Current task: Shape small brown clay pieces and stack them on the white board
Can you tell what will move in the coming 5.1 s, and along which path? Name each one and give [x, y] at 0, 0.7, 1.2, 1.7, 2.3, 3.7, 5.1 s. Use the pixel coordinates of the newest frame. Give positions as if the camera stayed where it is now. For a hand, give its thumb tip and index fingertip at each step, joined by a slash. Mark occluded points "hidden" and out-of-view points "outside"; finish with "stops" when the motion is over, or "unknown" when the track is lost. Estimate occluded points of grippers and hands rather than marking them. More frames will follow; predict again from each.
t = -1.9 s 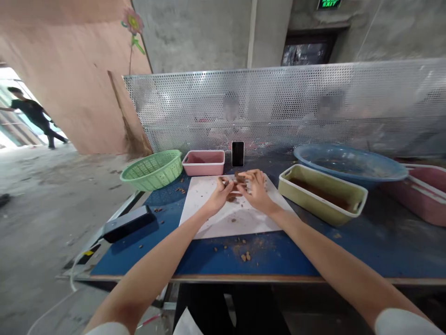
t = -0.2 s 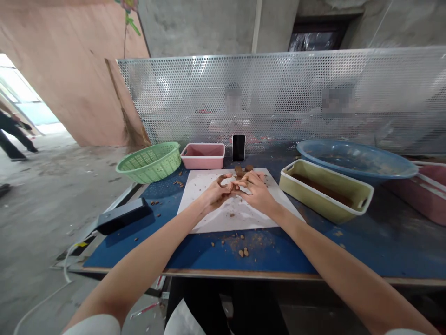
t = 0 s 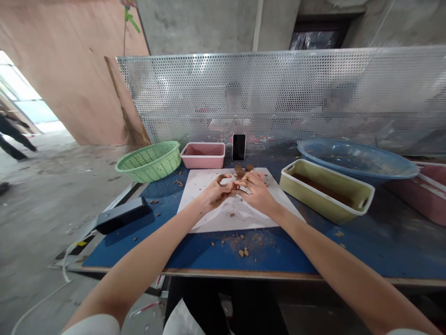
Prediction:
left hand: [236, 185]/[230, 177] [234, 183]/[235, 177] [234, 183]/[230, 177] [233, 184]/[236, 175] [234, 183]/[236, 175] [235, 184]/[234, 186] [234, 180]/[233, 177]

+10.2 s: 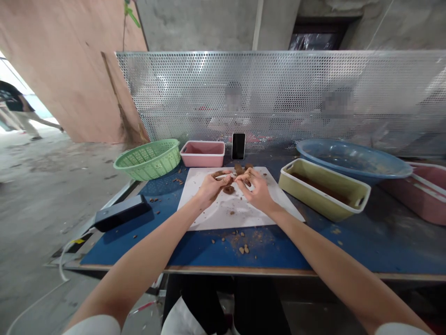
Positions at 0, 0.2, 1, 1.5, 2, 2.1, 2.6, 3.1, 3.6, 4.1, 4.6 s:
small brown clay piece: [235, 180] [233, 179] [233, 181] [234, 182] [234, 182] [233, 182] [235, 180] [235, 182] [244, 172] [238, 176] [239, 178]
left hand: [234, 177]/[231, 173] [234, 177]/[230, 173] [234, 178]/[229, 174] [234, 178]/[231, 176] [235, 180]/[230, 174] [235, 181]/[228, 174] [235, 178]/[233, 171] [236, 178]/[228, 172] [211, 166]/[210, 167] [236, 194]/[225, 178] [234, 194]/[227, 180]
right hand: [236, 181]/[236, 184] [236, 180]/[236, 184] [232, 184]/[233, 178] [232, 185]/[231, 181] [231, 186]/[230, 180] [232, 186]/[230, 180] [234, 183]/[232, 176] [232, 185]/[231, 178] [244, 173]/[241, 167] [238, 177]/[239, 176] [238, 177]/[241, 177]

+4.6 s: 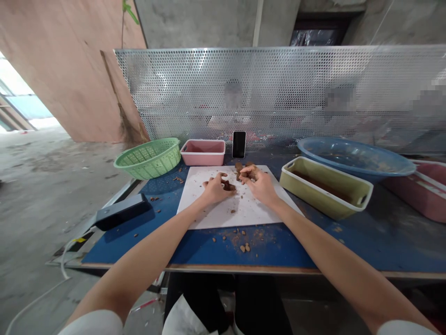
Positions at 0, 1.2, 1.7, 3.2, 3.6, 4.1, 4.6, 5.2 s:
small brown clay piece: [240, 176] [238, 180] [239, 180] [237, 188] [237, 189] [237, 187] [236, 188] [235, 182]
left hand: [235, 192]/[227, 178] [235, 194]/[232, 175] [219, 170]/[220, 169] [217, 174]/[219, 171] [217, 174]/[219, 171] [218, 175]/[219, 171] [218, 175]/[219, 172] [238, 179]/[236, 189]
right hand: [239, 175]/[242, 176] [238, 179]/[241, 185] [239, 181]/[239, 182] [235, 190]/[235, 189] [237, 191]/[234, 190] [236, 190]/[233, 185] [234, 191]/[233, 188] [234, 184]/[235, 182]

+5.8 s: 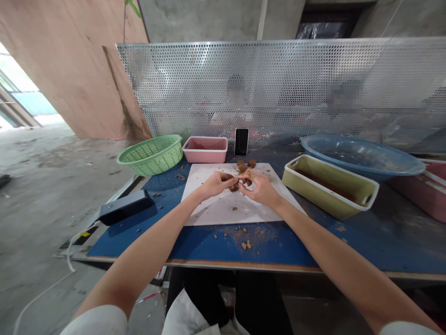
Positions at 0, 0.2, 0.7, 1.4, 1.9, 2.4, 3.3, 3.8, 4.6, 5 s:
left hand: [240, 179]/[238, 189] [241, 181]/[238, 189] [243, 181]/[238, 191] [240, 179]/[239, 188] [236, 173]/[236, 174] [239, 178]/[240, 176] [238, 176]/[239, 172] stops
right hand: [240, 184]/[238, 183] [240, 185]/[238, 184] [241, 185]/[238, 183] [244, 182]/[240, 180] [238, 184]/[241, 178] [239, 179]/[238, 174] [238, 180]/[234, 177] stops

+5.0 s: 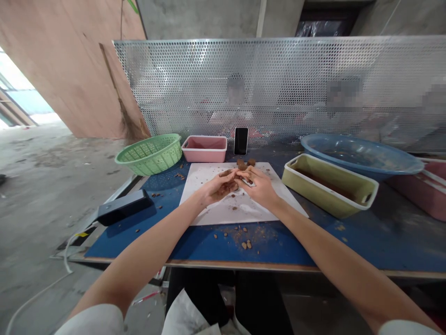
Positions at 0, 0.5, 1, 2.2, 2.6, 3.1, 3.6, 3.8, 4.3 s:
small brown clay piece: [236, 176] [236, 175] [240, 184] [239, 184] [240, 180] [240, 180] [238, 179] [238, 179] [235, 181]
left hand: [237, 173]/[237, 172] [235, 169]/[238, 172] [212, 164]/[213, 164] [215, 166]/[214, 165] stops
right hand: [236, 180]/[233, 175] [238, 178]/[236, 174] [243, 185]/[238, 186] [238, 185]/[236, 185] [239, 179]/[243, 187] [239, 180]/[241, 186] [238, 181]/[235, 178] stops

